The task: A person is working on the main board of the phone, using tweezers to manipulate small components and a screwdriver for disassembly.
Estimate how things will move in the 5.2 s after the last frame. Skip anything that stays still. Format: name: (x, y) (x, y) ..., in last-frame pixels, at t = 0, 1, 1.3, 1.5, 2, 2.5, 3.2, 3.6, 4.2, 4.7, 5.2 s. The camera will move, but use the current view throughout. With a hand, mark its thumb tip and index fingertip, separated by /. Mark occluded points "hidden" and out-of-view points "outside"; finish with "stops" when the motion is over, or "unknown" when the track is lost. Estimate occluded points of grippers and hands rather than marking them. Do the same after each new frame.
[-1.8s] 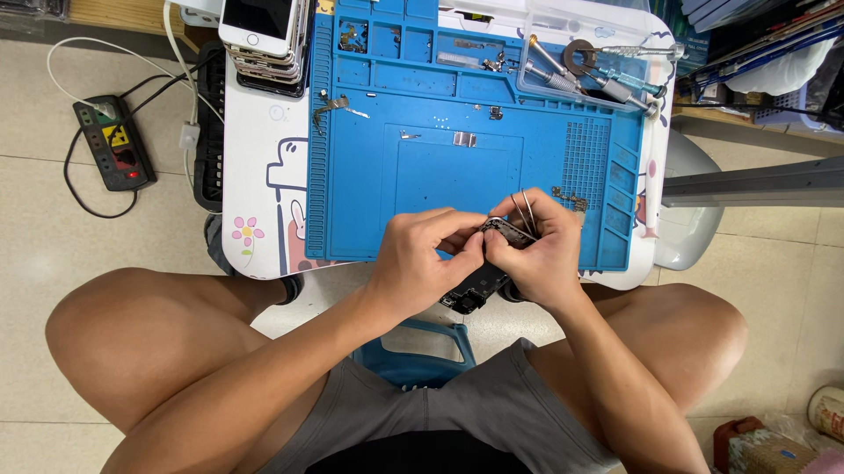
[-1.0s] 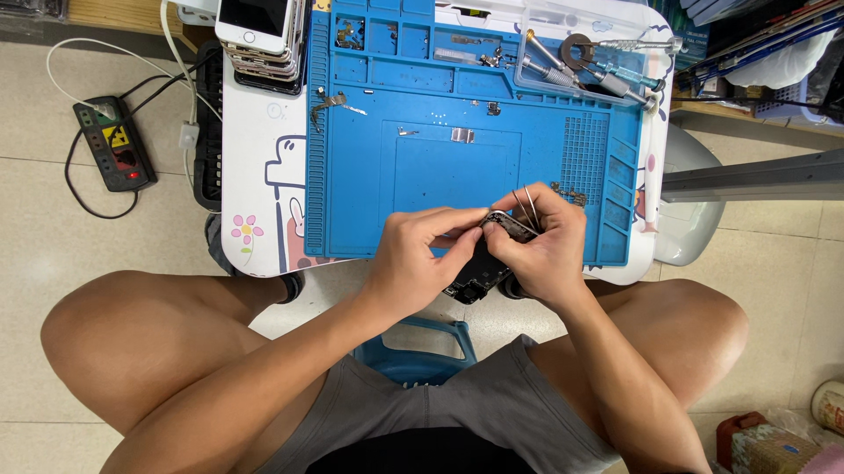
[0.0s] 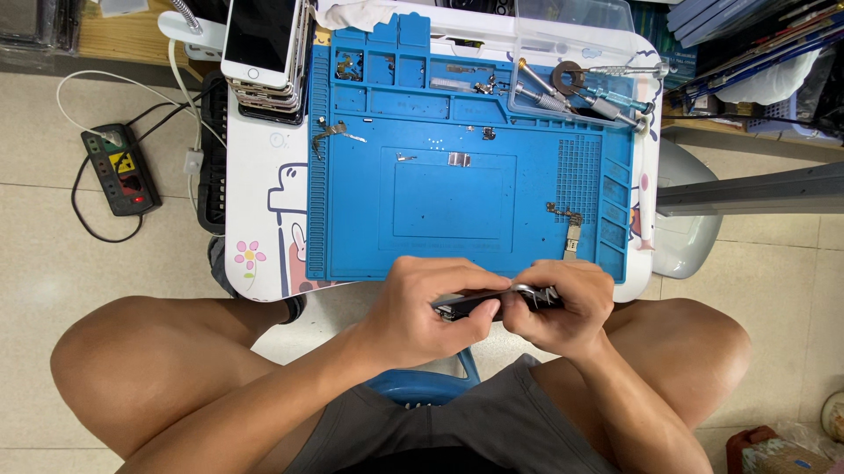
opened phone housing: (491, 302) (489, 337) (488, 337) (487, 336) (480, 330) (486, 308) (478, 301) (482, 300) (479, 267) (475, 219) (449, 204)
curved metal tweezers: (538, 294) (524, 311) (523, 310) (521, 308) (516, 297) (520, 261) (504, 251) (507, 253) (518, 233) (530, 218) (473, 202)
left hand: (495, 300)/(510, 289) (488, 314)/(495, 318) (484, 317)/(497, 318) (483, 314)/(497, 316) (483, 304)/(487, 306) (487, 284)/(493, 271) (477, 265)/(475, 257) (477, 262)/(481, 256) (449, 236)/(456, 233) (443, 223)/(435, 185) (392, 226)/(408, 183)
right hand: (507, 284)/(513, 295) (493, 312)/(508, 323) (492, 312)/(507, 323) (491, 311)/(507, 318) (488, 302)/(501, 310) (493, 274)/(503, 285) (487, 259)/(490, 276) (488, 260)/(492, 273) (482, 244)/(481, 230) (503, 219)/(502, 210) (470, 194)/(456, 194)

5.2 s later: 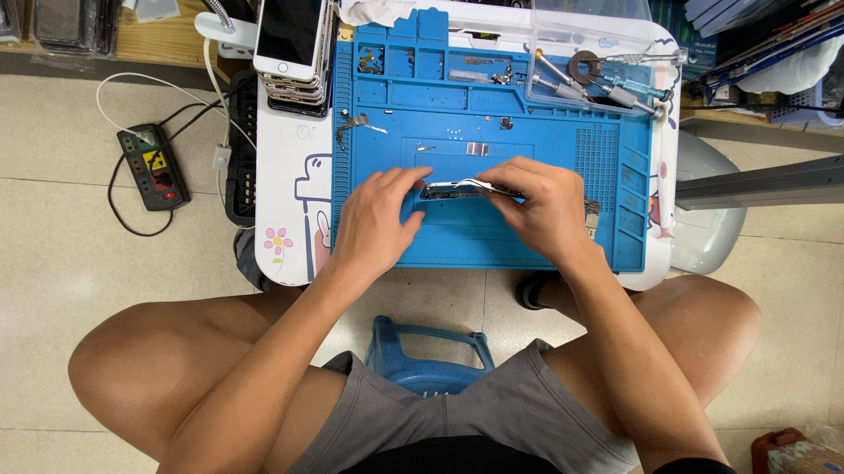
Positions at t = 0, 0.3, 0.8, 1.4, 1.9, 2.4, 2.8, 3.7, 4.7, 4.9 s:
curved metal tweezers: (494, 188) (489, 188) (563, 179) (694, 176) (642, 150) (626, 155) (625, 156) (626, 155) (622, 154) (601, 159)
long white brush: (666, 180) (666, 180) (666, 180) (709, 169) (669, 180) stops
left hand: (415, 213)/(431, 172) (415, 207)/(432, 179) (421, 205)/(437, 183) stops
right hand: (491, 181)/(479, 180) (485, 187)/(474, 184) (547, 169)/(557, 142) (700, 154)/(692, 146) (619, 141)/(622, 132) (604, 143)/(605, 140) (605, 142)/(601, 140) (605, 140)/(601, 138) (603, 137)/(596, 134) (572, 143)/(567, 142)

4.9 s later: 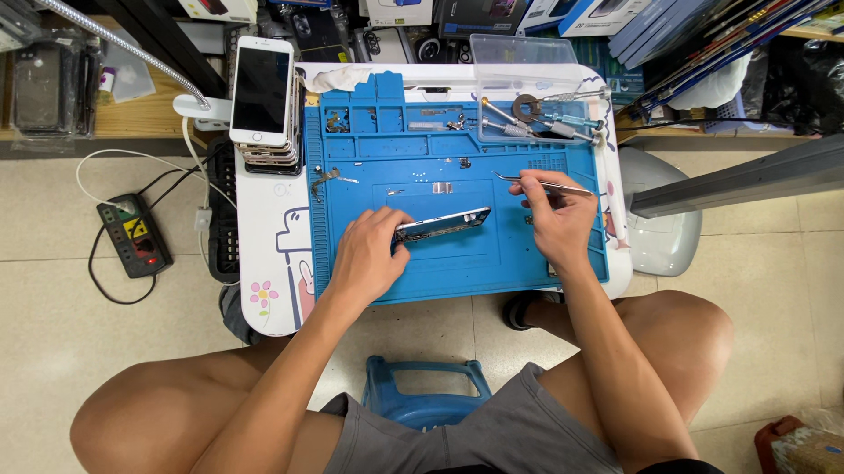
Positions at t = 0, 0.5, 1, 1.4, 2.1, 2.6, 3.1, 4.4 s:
curved metal tweezers: (547, 186) (484, 198) (470, 203) (470, 202) (471, 203) (478, 200) (519, 187) (521, 169)
left hand: (395, 245)/(411, 225) (396, 245)/(411, 231) (406, 247)/(404, 207) (379, 215)/(373, 217) (416, 209)/(423, 205) (417, 204)/(422, 202) (428, 203)/(433, 207) (439, 207)/(434, 211)
right hand: (520, 175)/(516, 174) (458, 197)/(453, 195) (446, 205)/(441, 202) (446, 203)/(441, 200) (445, 204)/(441, 203) (455, 200)/(450, 199) (494, 182)/(498, 182) (625, 108)/(627, 97)

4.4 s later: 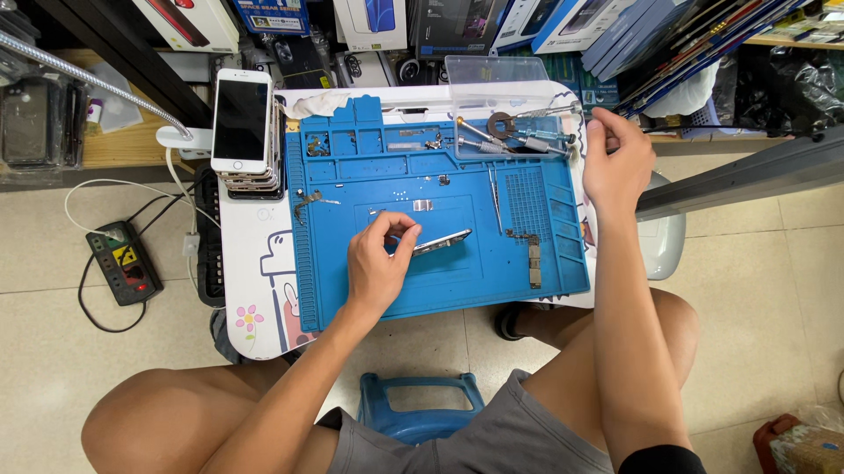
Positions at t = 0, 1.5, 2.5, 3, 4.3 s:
light blue precision screwdriver: (543, 134) (579, 171) (478, 199) (469, 205) (469, 206)
right hand: (592, 125)/(594, 114) (574, 175)/(578, 167) (477, 189)/(466, 200) (464, 197)/(457, 208) (463, 198)/(457, 210)

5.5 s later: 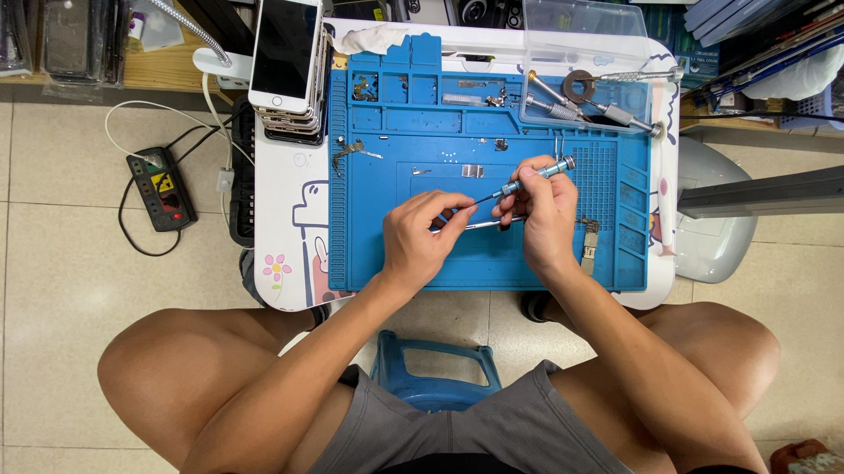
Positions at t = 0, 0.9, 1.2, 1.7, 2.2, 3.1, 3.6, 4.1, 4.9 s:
opened phone housing: (479, 224) (477, 222) (466, 221) (463, 217) (454, 217) (452, 217) (448, 218) (443, 218) (433, 220)
light blue precision screwdriver: (529, 179) (532, 171) (529, 167) (482, 196) (447, 200) (443, 205) (442, 206) (440, 208) hidden
left hand: (469, 205)/(473, 202) (472, 252)/(462, 196) (418, 236)/(422, 228) (417, 231)/(416, 225) (418, 229)/(417, 225) stops
right hand: (525, 168)/(515, 181) (531, 159)/(518, 171) (527, 154)/(517, 165) (481, 181)/(485, 185) (434, 187)/(445, 199) (430, 198)/(439, 207) (428, 199)/(438, 208) (426, 204)/(433, 207) (419, 203)/(409, 202)

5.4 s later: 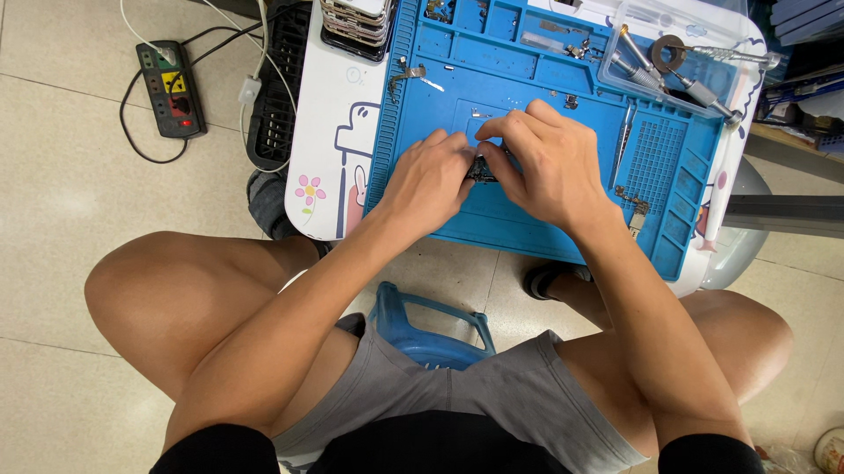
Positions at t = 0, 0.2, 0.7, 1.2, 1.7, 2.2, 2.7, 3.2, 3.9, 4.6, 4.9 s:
opened phone housing: (483, 167) (484, 167) (484, 167) (485, 168) (484, 167) (534, 153) (600, 131) (620, 142) (607, 146) stops
light blue precision screwdriver: hidden hidden hidden (511, 149) (570, 140) (642, 130) (629, 221) (586, 217) (577, 212) (571, 212) (568, 219)
left hand: (474, 178)/(461, 176) (474, 178)/(461, 178) (474, 177)/(460, 177) (475, 178)/(460, 178) (474, 176)/(460, 177) (486, 158)/(468, 173) (536, 146)/(502, 176) (551, 150)/(530, 188) (542, 147)/(516, 184) stops
right hand: (490, 139)/(483, 137) (493, 135)/(481, 130) (493, 132)/(484, 131) (488, 133)/(486, 132) (493, 132)/(484, 128) (659, 105)/(673, 96) (573, 194)/(587, 180) (546, 178)/(562, 182) (549, 190)/(555, 181) stops

